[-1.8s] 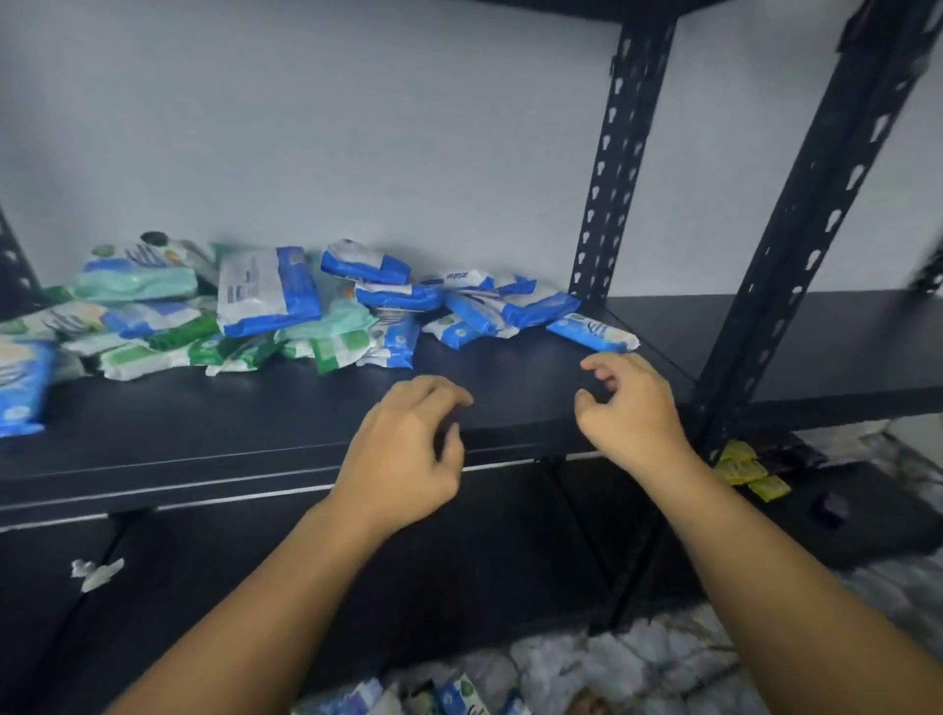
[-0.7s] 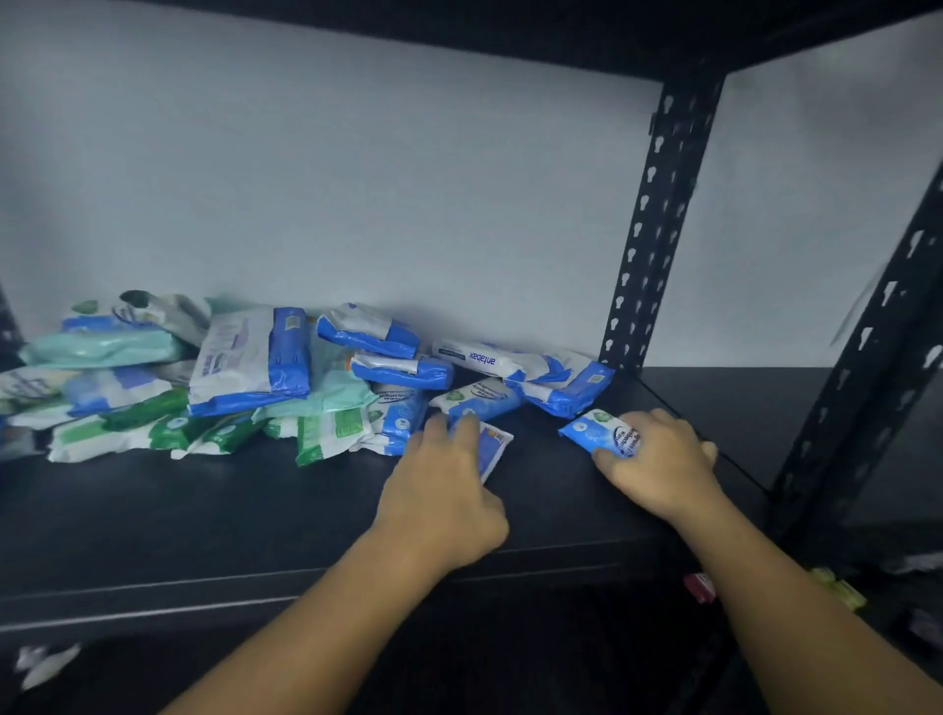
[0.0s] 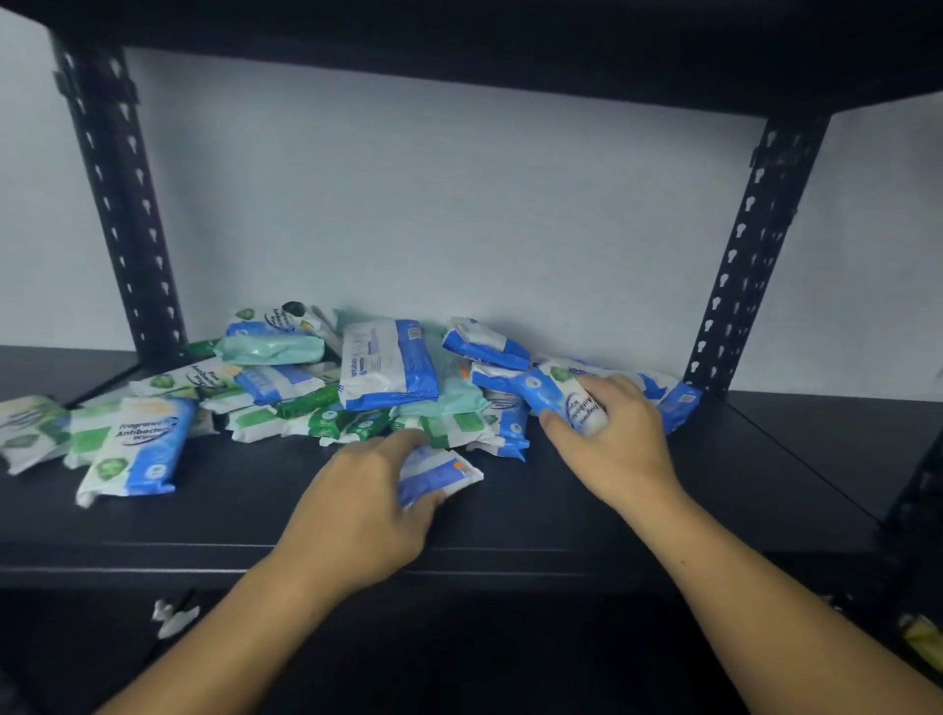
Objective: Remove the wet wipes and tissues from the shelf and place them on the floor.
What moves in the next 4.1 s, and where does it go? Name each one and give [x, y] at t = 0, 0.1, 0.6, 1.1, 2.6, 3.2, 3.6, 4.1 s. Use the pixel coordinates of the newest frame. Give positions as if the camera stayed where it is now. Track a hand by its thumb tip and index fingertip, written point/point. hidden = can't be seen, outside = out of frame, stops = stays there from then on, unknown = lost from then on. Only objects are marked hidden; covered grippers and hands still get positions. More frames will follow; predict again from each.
small blue and white wipes pack: [567, 398] [527, 370] [436, 432] [360, 496] outside outside outside outside
small blue and white wipes pack: [435, 475] [417, 457] [280, 425] [193, 435] outside outside outside outside
small blue and white antibacterial wipes pack: [140, 447] [140, 447] [140, 447] hidden outside outside outside outside
left hand: [440, 486]/[430, 436] [422, 468]/[410, 412] [289, 444]/[273, 400] [195, 446]/[173, 411] outside outside outside outside
right hand: [546, 414]/[557, 393] [516, 386]/[529, 386] [427, 446]/[467, 410] [354, 514]/[384, 457] outside outside outside outside

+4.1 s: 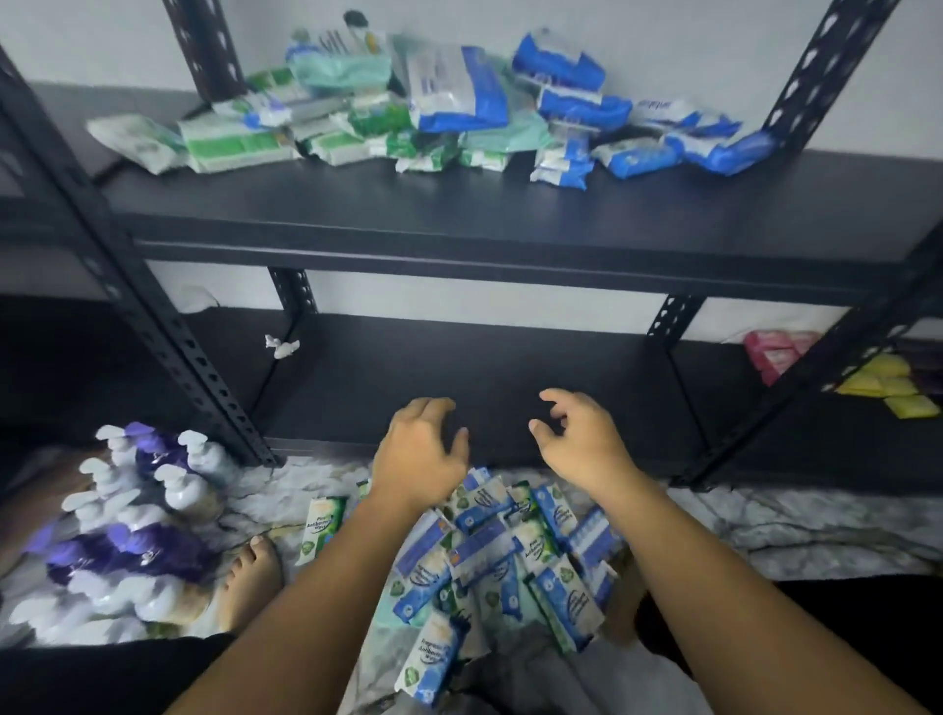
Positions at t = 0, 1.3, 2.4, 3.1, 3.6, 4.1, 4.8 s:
large white and blue wipes pack: [455, 87] [468, 64] [432, 394] [368, 519] [363, 502] [360, 488] [360, 488]
large white and blue Antabax pack: [558, 62] [551, 96] [530, 440] [481, 536] [480, 543] [480, 552] [480, 552]
mint wipes pack with orange label: hidden [436, 60] [436, 60] [436, 60] [436, 60] [436, 60] [458, 78]
mint green wipes pack: [516, 121] [516, 121] [516, 121] [516, 121] [516, 121] [516, 121] [498, 129]
left hand: [464, 428]/[449, 405] [509, 98]/[441, 76] [451, 427]/[421, 386] [392, 542]/[362, 500] [392, 496]/[361, 461] [327, 223]/[328, 159] [436, 64]/[446, 45]
right hand: [532, 421]/[540, 393] [518, 75]/[533, 75] [498, 439]/[551, 396] [449, 542]/[474, 501] [456, 510]/[485, 477] [503, 184]/[490, 140] [464, 100]/[501, 94]

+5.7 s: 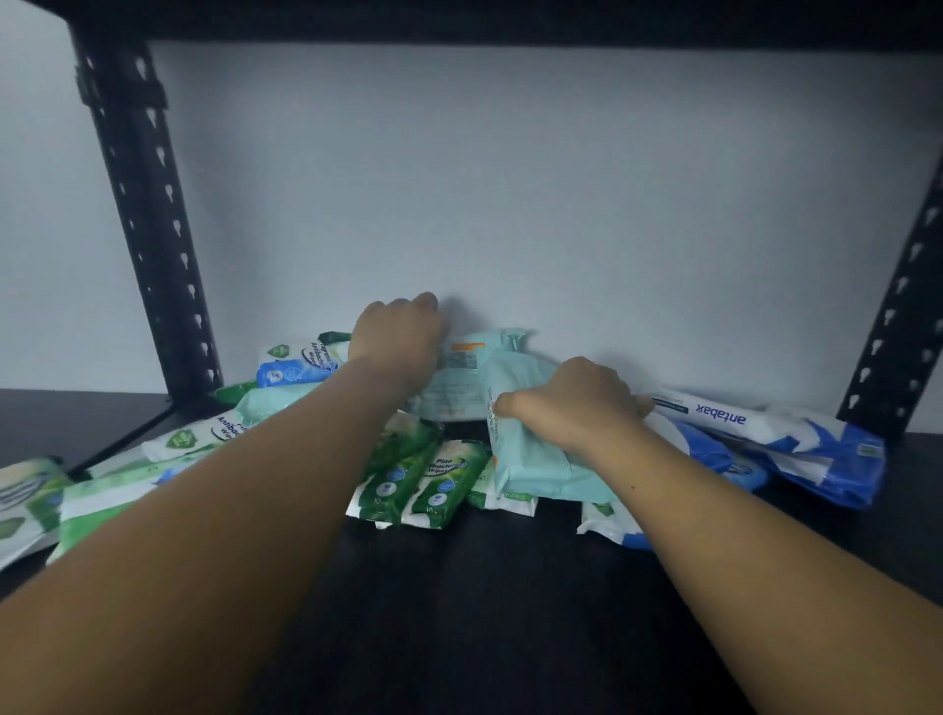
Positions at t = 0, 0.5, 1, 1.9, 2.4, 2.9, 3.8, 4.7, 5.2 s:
mint wipes pack with orange label: [464, 373] [452, 316] [471, 408] [442, 578] outside outside outside stops
mint green wipes pack: [542, 435] [614, 328] [589, 450] hidden hidden outside hidden hidden hidden
small white pack with green stripes: [118, 498] [118, 498] [118, 498] [118, 498] [118, 498] [118, 498] [118, 498] [149, 515] [171, 550]
small green and white wipes packs: [427, 484] [427, 484] [427, 484] [427, 484] [427, 484] [427, 484] [427, 484] [413, 493] [439, 502]
left hand: [426, 346]/[428, 336] [417, 277]/[442, 288] [495, 450]/[436, 380] outside/[381, 521] outside outside outside [120, 571]/[120, 507] [174, 573]/[117, 547]
right hand: [501, 402]/[550, 398] [576, 297]/[630, 311] [525, 422]/[604, 381] outside/[749, 504] outside outside outside [408, 530]/[427, 517] [411, 525]/[465, 498]

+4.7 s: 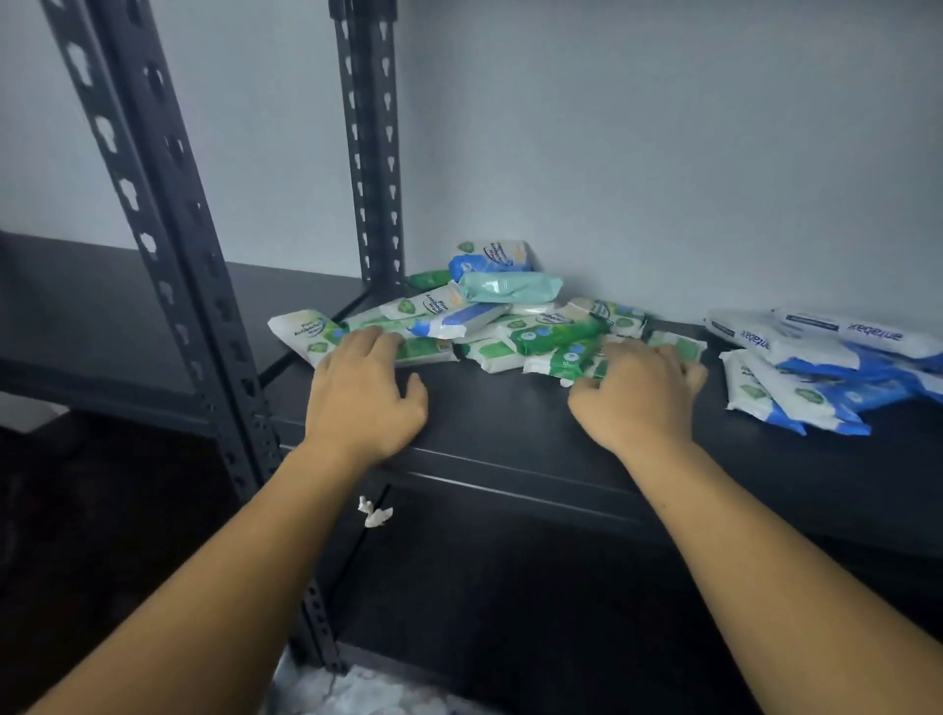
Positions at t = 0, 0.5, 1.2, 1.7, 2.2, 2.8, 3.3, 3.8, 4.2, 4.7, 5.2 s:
small white pack with green stripes: [413, 351] [425, 377] [456, 296] [447, 306] [481, 458] outside outside hidden hidden hidden hidden
small white pack with blue stripes: [460, 320] [460, 320] [466, 322] [471, 324] [537, 447] outside outside outside outside hidden hidden
small green and white wipes packs: [586, 366] [608, 375] [590, 328] [561, 359] [703, 542] outside outside outside hidden hidden hidden
small green and white wipes packs: [542, 335] [542, 335] [542, 335] [542, 335] [542, 335] [542, 335] [542, 335] [542, 335] [542, 335] [542, 335] [533, 374]
left hand: [416, 377]/[394, 343] [442, 386]/[395, 368] [470, 308]/[436, 277] [476, 341]/[438, 348] [543, 506]/[504, 487] outside outside outside outside [453, 497]/[463, 451] [386, 362]/[346, 326]
right hand: [596, 385]/[603, 382] [598, 382]/[637, 371] [589, 354]/[599, 298] [556, 383]/[572, 346] [666, 578]/[696, 558] outside outside outside outside [578, 462]/[560, 417] [559, 401]/[534, 353]

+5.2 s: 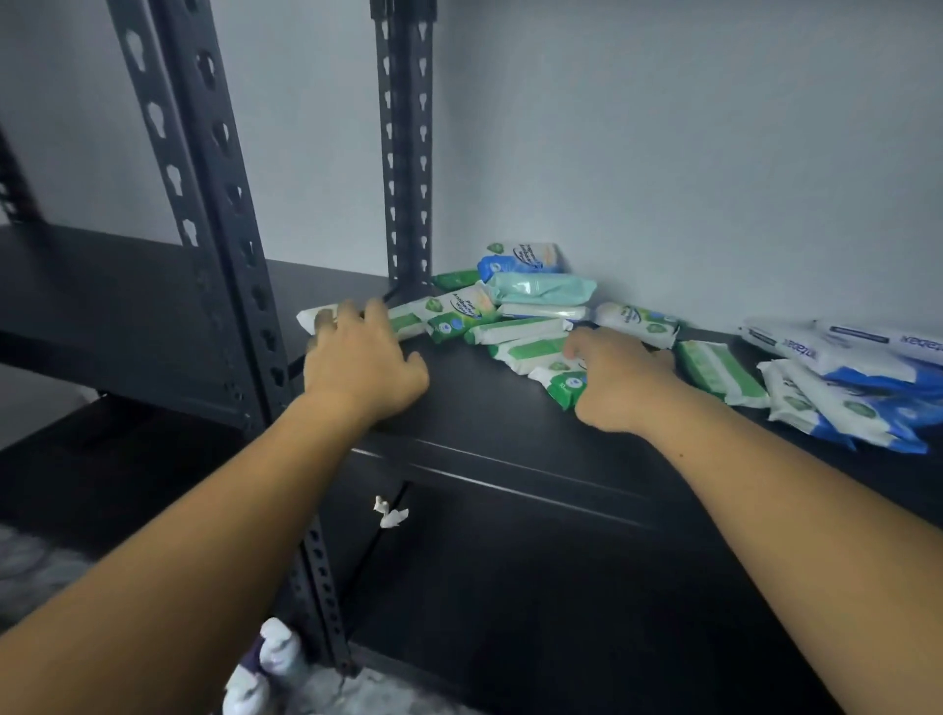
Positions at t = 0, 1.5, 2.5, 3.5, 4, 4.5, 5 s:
small green and white wipes packs: [327, 320] [416, 305] [402, 625] outside outside stops
small green and white wipes packs: [563, 376] [530, 353] outside outside outside stops
left hand: [414, 357]/[375, 321] [449, 349]/[400, 333] [394, 699]/[358, 678] outside outside outside/[664, 651] [805, 486]/[791, 425]
right hand: [590, 404]/[564, 355] [523, 376]/[546, 355] outside outside outside outside/[802, 660] outside

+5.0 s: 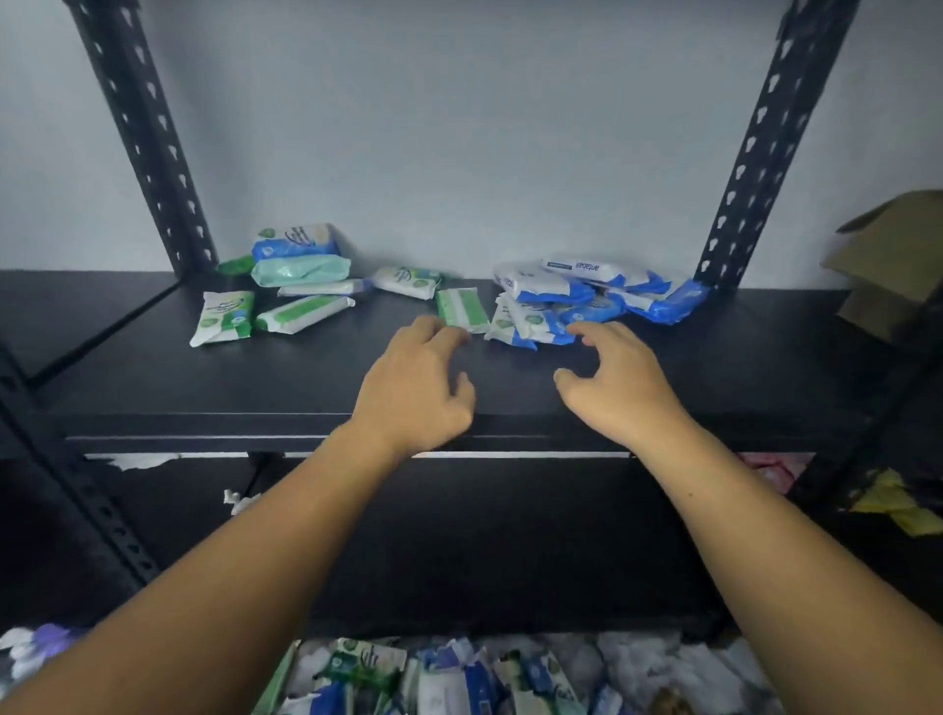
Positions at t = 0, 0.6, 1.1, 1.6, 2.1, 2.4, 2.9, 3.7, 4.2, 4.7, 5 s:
small white packs with green stripes: [463, 308] [463, 320] [415, 347] [401, 346] [333, 303] [350, 319] [444, 438] [537, 663] [541, 654] [538, 659] [539, 681]
small white and blue wipes packs: [526, 323] [516, 321] [518, 320] [474, 316] [448, 325] [444, 328] [515, 420] [621, 688] [600, 666] [597, 661] [603, 689]
left hand: [463, 378]/[464, 338] [469, 329]/[442, 331] [418, 356]/[401, 335] [413, 354]/[372, 337] [350, 322]/[291, 304] [346, 338]/[313, 331] [427, 475]/[425, 423] [516, 690]/[519, 639] [545, 686]/[527, 619] [526, 663]/[520, 633] [534, 594]/[532, 560]
right hand: [559, 367]/[569, 318] [512, 331]/[537, 331] [532, 331]/[555, 340] [459, 329]/[495, 316] [436, 341]/[482, 327] [437, 343]/[474, 335] [502, 440]/[543, 445] [623, 707]/[657, 699] [597, 699]/[631, 674] [601, 682]/[616, 662] [578, 589]/[600, 547]

